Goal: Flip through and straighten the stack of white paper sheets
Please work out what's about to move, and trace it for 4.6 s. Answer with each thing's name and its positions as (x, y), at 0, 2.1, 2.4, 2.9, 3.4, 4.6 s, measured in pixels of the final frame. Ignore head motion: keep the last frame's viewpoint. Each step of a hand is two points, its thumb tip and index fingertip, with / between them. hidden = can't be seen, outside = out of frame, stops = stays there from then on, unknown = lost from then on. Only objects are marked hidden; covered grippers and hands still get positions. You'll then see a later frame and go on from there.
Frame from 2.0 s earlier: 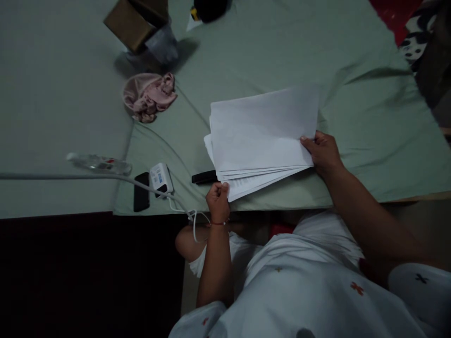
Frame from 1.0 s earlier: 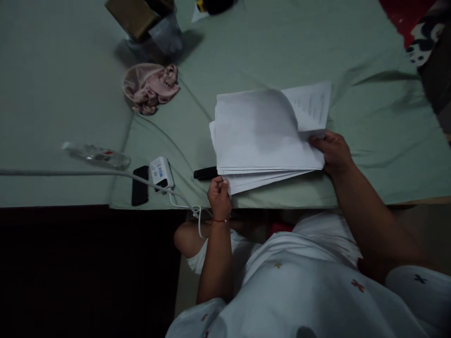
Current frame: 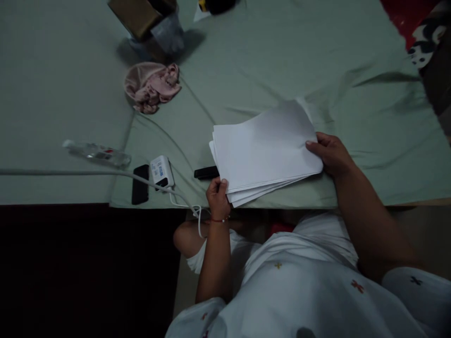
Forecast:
stack of white paper sheets: (265, 152) (293, 154) (289, 153) (279, 143) (283, 141) (276, 124)
left hand: (226, 178)/(224, 184) (253, 179)/(244, 171) (253, 177)/(244, 168) (249, 170)/(243, 162) (253, 178)/(242, 165) (243, 170)/(243, 175)
right hand: (302, 145)/(305, 143) (324, 151)/(327, 141) (320, 152)/(318, 139) (319, 133)/(321, 141) (311, 149)/(312, 133) (306, 147)/(312, 154)

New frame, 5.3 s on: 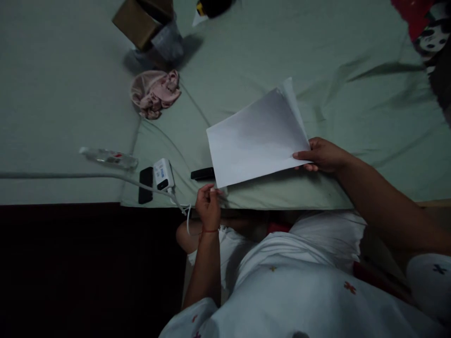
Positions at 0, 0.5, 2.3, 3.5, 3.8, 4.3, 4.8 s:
stack of white paper sheets: (258, 139) (257, 139) (266, 148) (264, 149) (267, 144) (270, 134) (271, 132)
left hand: (214, 186)/(213, 186) (217, 179)/(211, 168) (230, 178)/(233, 185) (228, 180)/(231, 181) (234, 179)/(232, 183) (231, 178)/(231, 188) (231, 179)/(233, 189)
right hand: (289, 159)/(298, 160) (280, 160)/(288, 164) (301, 148)/(299, 147) (303, 141)/(305, 143) (308, 135)/(308, 136) (309, 131)/(311, 130) (308, 131)/(312, 132)

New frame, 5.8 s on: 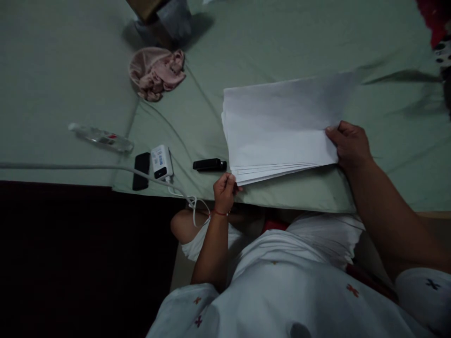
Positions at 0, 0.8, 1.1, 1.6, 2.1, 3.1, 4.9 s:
stack of white paper sheets: (282, 127) (282, 126) (282, 126) (281, 132) (286, 135) (282, 141) (278, 134)
left hand: (233, 174)/(236, 183) (239, 178)/(237, 177) (238, 177)/(236, 173) (232, 163)/(234, 166) (242, 166)/(230, 160) (249, 165)/(241, 152) (247, 161)/(241, 155)
right hand: (320, 131)/(324, 130) (320, 130)/(325, 131) (322, 128)/(324, 129) (324, 133)/(323, 127) (322, 145)/(329, 136) (326, 135)/(324, 141) unknown

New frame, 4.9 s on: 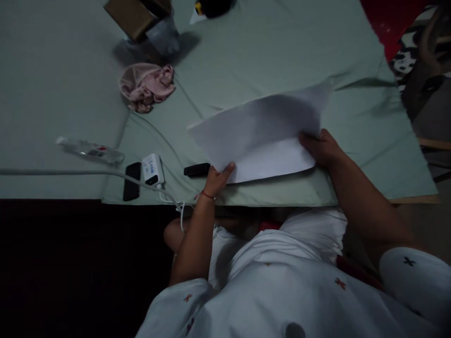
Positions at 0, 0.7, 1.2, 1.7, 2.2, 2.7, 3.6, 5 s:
stack of white paper sheets: (263, 137) (258, 137) (260, 140) (260, 135) (252, 143) (251, 144) (263, 130) (260, 138)
left hand: (236, 163)/(231, 159) (237, 169)/(233, 174) (237, 170)/(232, 171) (230, 176)/(223, 174) (199, 183)/(196, 174) (209, 183)/(203, 167) (210, 185)/(208, 178) (226, 174)/(227, 179)

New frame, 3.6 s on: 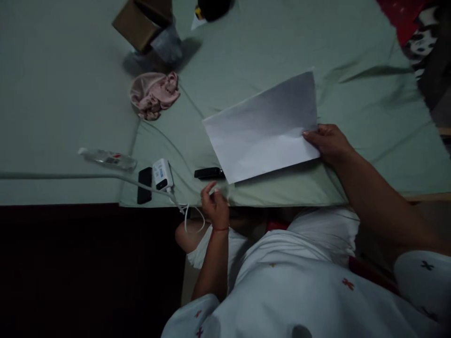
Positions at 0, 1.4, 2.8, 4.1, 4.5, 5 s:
stack of white paper sheets: (265, 130) (262, 138) (265, 123) (270, 133) (270, 144) (260, 120)
left hand: (215, 187)/(213, 180) (230, 175)/(231, 180) (233, 178)/(233, 179) (239, 160)/(232, 154) (244, 164)/(238, 161) (241, 165)/(234, 152)
right hand: (299, 135)/(303, 137) (299, 128)/(303, 132) (306, 124)/(304, 126) (315, 124)/(322, 122) (302, 132)/(311, 131) (305, 134)/(311, 132)

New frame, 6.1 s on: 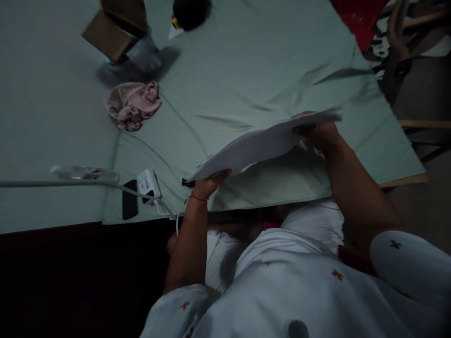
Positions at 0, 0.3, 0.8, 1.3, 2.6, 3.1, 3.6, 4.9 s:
stack of white paper sheets: (259, 146) (251, 135) (254, 140) (247, 132) (232, 133) (238, 132) (248, 136) (246, 139)
left hand: (230, 173)/(219, 164) (233, 172)/(225, 163) (236, 172)/(229, 167) (235, 173)/(229, 175) (231, 172)/(224, 172) (229, 171)/(223, 172) (225, 175)/(219, 177) (207, 190)/(200, 171)
right hand: (288, 131)/(296, 121) (285, 133)/(293, 125) (281, 145)/(284, 132) (284, 123)/(290, 137) (280, 136)/(278, 119) (275, 144)/(280, 144) (277, 146)/(282, 143) (270, 149)/(274, 146)

